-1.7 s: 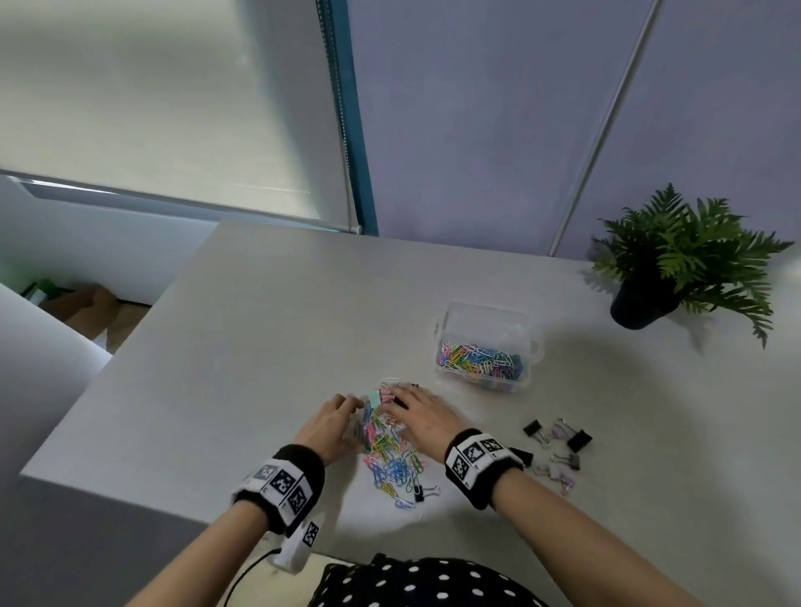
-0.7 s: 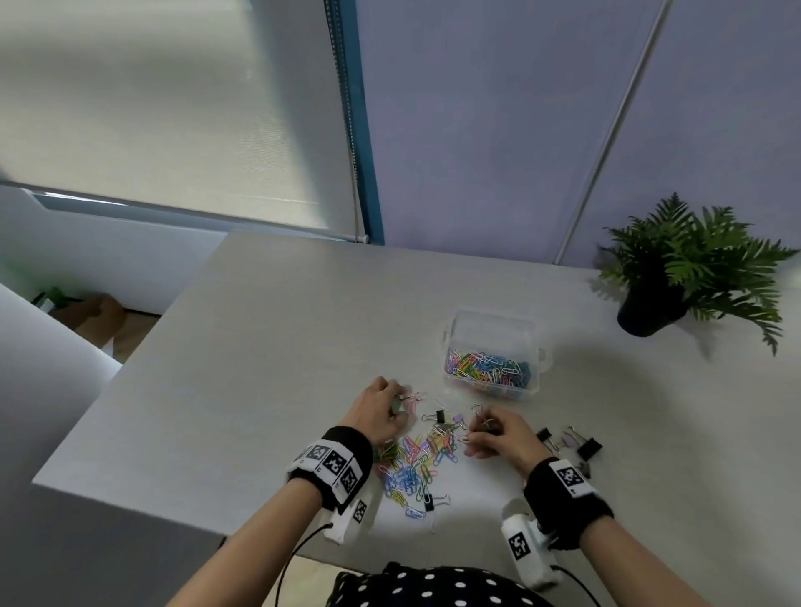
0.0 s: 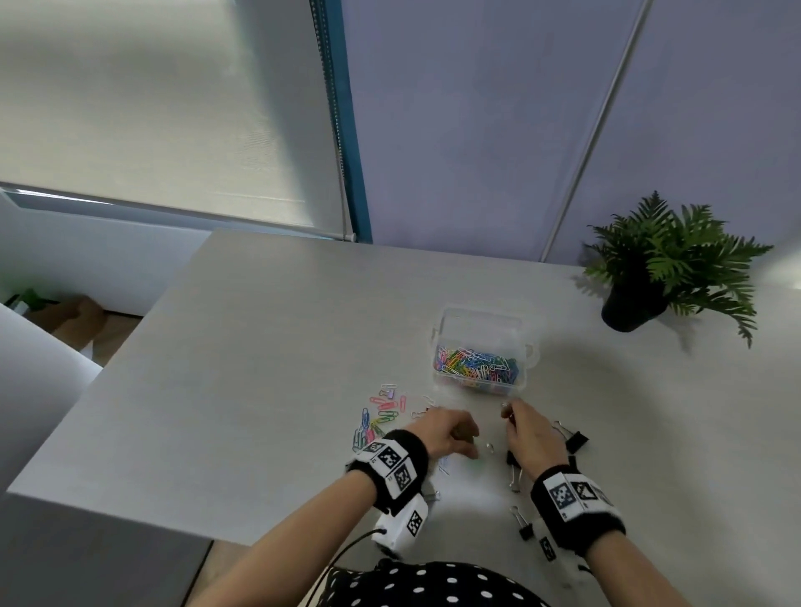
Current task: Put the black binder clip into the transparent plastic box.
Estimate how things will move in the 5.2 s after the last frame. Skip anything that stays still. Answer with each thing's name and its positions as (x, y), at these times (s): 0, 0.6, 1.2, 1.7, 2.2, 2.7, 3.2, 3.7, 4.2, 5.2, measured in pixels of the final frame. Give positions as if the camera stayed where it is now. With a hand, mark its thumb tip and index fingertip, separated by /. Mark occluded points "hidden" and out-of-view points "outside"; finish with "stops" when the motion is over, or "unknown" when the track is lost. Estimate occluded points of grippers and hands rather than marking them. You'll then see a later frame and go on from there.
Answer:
left hand: (474, 450)/(473, 431) (387, 402)/(393, 394) (387, 474)/(397, 453) (385, 453)/(386, 451) (371, 439)/(374, 434) (364, 404)/(368, 399) (391, 378)/(394, 373) (457, 349)/(470, 345) (356, 411)/(370, 371) (396, 465)/(399, 423)
right hand: (511, 421)/(507, 411) (432, 435)/(426, 425) (455, 434)/(446, 431) (491, 367)/(493, 363) (412, 446)/(404, 444) (389, 544)/(381, 536) (408, 468)/(399, 462) (435, 448)/(426, 449) (495, 358)/(492, 350) (433, 443)/(425, 428)

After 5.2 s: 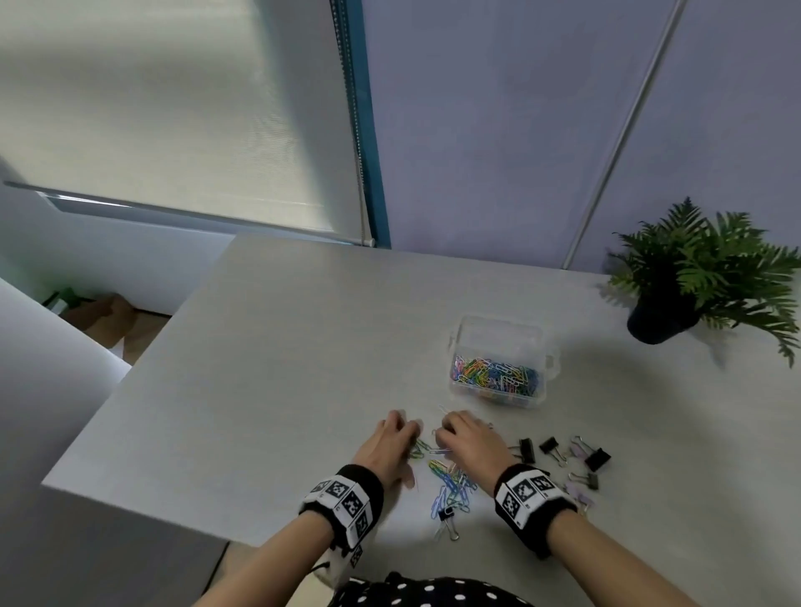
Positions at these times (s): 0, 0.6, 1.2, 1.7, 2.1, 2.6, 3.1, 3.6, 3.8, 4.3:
bunch of colored paper clips: hidden (458, 444) (483, 424) (520, 348) hidden hidden hidden hidden hidden hidden
left hand: (410, 474)/(414, 432) (417, 448)/(417, 447) (438, 413)/(441, 414) (463, 365)/(478, 359) (455, 356)/(485, 364) (387, 425)/(397, 417) (430, 478)/(433, 440) (427, 457)/(426, 452) (425, 457)/(426, 450) (414, 446)/(416, 444)
right hand: (448, 454)/(440, 438) (452, 449)/(462, 444) (483, 430)/(478, 422) (519, 359)/(518, 348) (516, 370)/(505, 362) (468, 454)/(460, 445) (451, 468)/(444, 449) (453, 465)/(448, 444) (461, 479)/(451, 454) (479, 452)/(471, 438)

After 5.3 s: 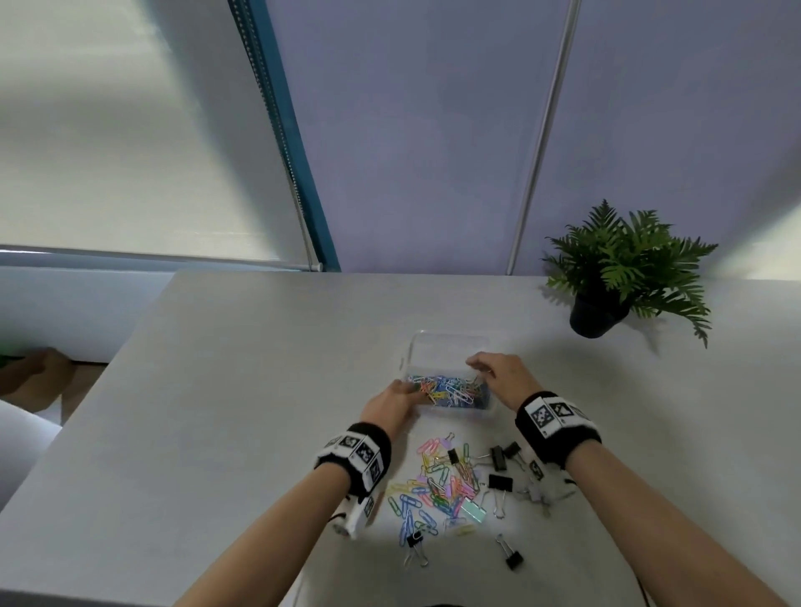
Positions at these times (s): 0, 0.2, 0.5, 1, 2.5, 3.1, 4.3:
transparent plastic box: (448, 374) (428, 394) (425, 403) (435, 393) stops
left hand: (420, 408)/(429, 399) (396, 427)/(405, 421) (392, 439)/(404, 435) (401, 425)/(414, 420) (397, 486)/(401, 485) (379, 472)/(390, 475) (412, 503)/(430, 463)
right hand: (485, 373)/(470, 366) (458, 402)/(453, 405) (442, 427)/(434, 424) (469, 400)/(455, 401) (416, 489)/(416, 480) (439, 461)/(441, 456) (452, 520)/(443, 480)

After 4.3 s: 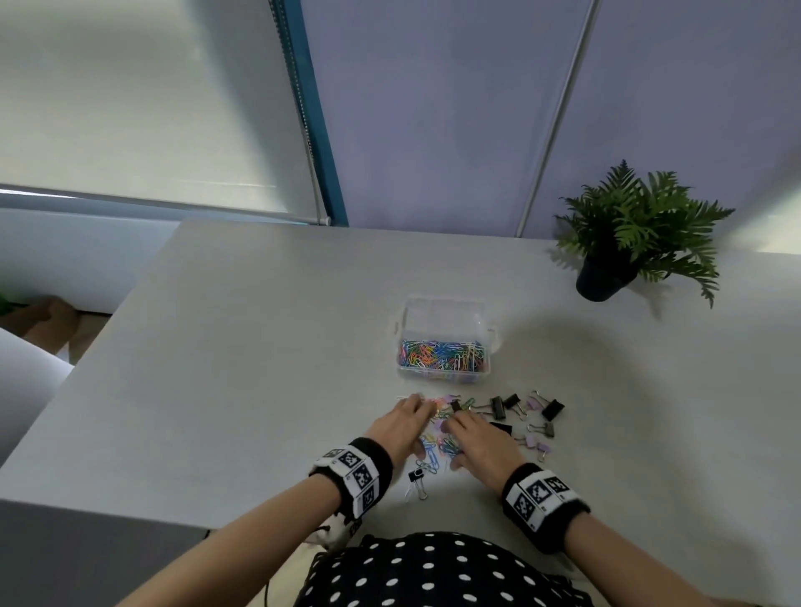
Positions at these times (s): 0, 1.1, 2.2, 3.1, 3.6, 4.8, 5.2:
left hand: (414, 444)/(432, 409) (426, 424)/(429, 415) (425, 377)/(420, 373) (407, 434)/(412, 427) (402, 447)/(406, 445) (400, 437)/(406, 447) (426, 449)/(435, 449)
right hand: (451, 460)/(445, 425) (461, 416)/(460, 405) (453, 493)/(455, 434) (479, 454)/(458, 440) (463, 349)/(458, 341) (467, 466)/(457, 446) (460, 438)/(456, 433)

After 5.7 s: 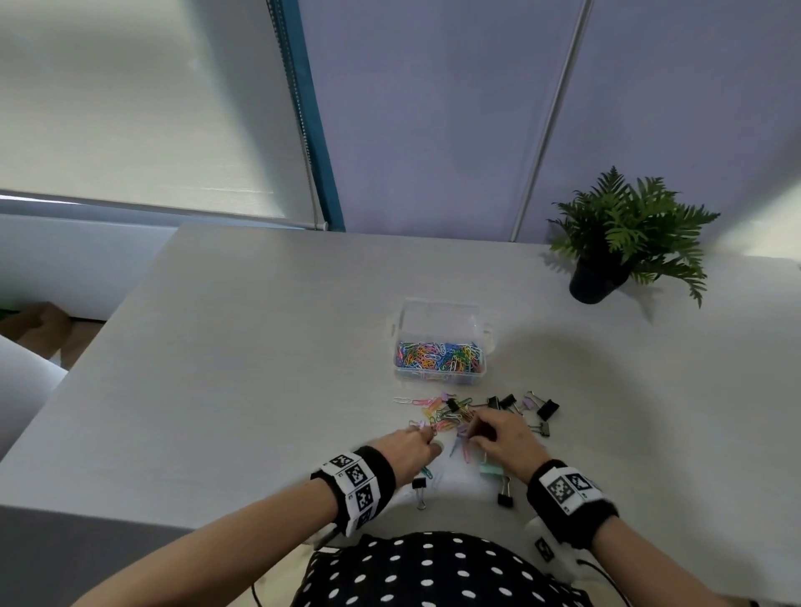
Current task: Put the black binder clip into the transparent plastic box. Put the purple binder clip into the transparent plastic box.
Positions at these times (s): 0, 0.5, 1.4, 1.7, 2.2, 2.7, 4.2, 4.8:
left hand: (416, 451)/(428, 446) (411, 401)/(415, 405) (406, 336)/(420, 337) (404, 445)/(418, 442) (404, 448)/(402, 449) (413, 440)/(416, 429) (421, 412)/(413, 405) (406, 414)/(406, 410)
right hand: (469, 438)/(468, 435) (475, 426)/(474, 423) (472, 448)/(446, 438) (463, 451)/(454, 449) (458, 466)/(459, 461) (447, 475)/(447, 469) (474, 413)/(470, 406) (463, 418)/(455, 416)

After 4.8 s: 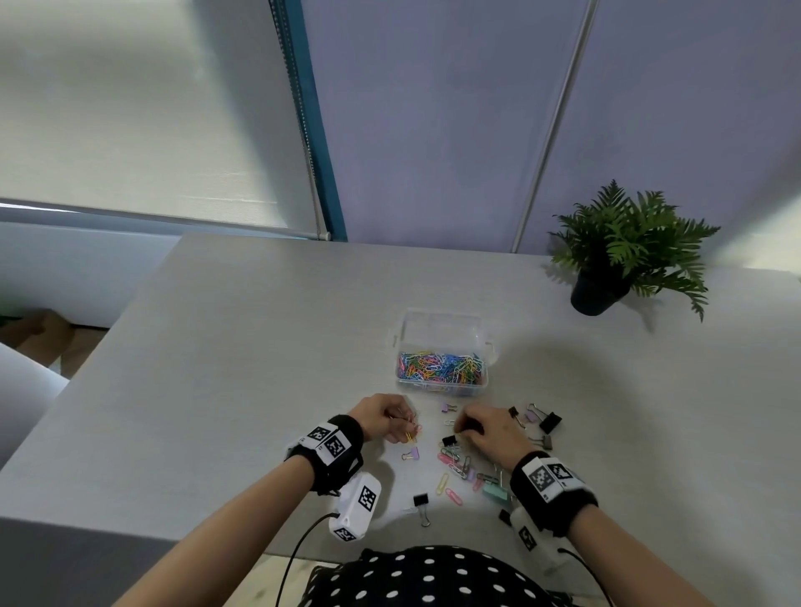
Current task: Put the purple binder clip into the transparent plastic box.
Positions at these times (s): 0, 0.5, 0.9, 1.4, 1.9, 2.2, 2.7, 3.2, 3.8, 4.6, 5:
left hand: (408, 426)/(408, 422) (419, 357)/(421, 355) (407, 372)/(415, 380) (412, 428)/(410, 416) (392, 421)/(404, 422) (404, 400)/(408, 395) (417, 349)/(428, 338) (441, 422)/(438, 423) (437, 441)/(445, 426) (426, 364)/(432, 362) (442, 439)/(440, 432)
right hand: (465, 431)/(457, 428) (452, 460)/(444, 457) (468, 377)/(466, 370) (452, 385)/(444, 384) (465, 436)/(460, 434) (463, 436)/(461, 434) (467, 355)/(463, 350) (466, 450)/(461, 432) (467, 434)/(459, 422) (475, 372)/(471, 365) (468, 441)/(460, 423)

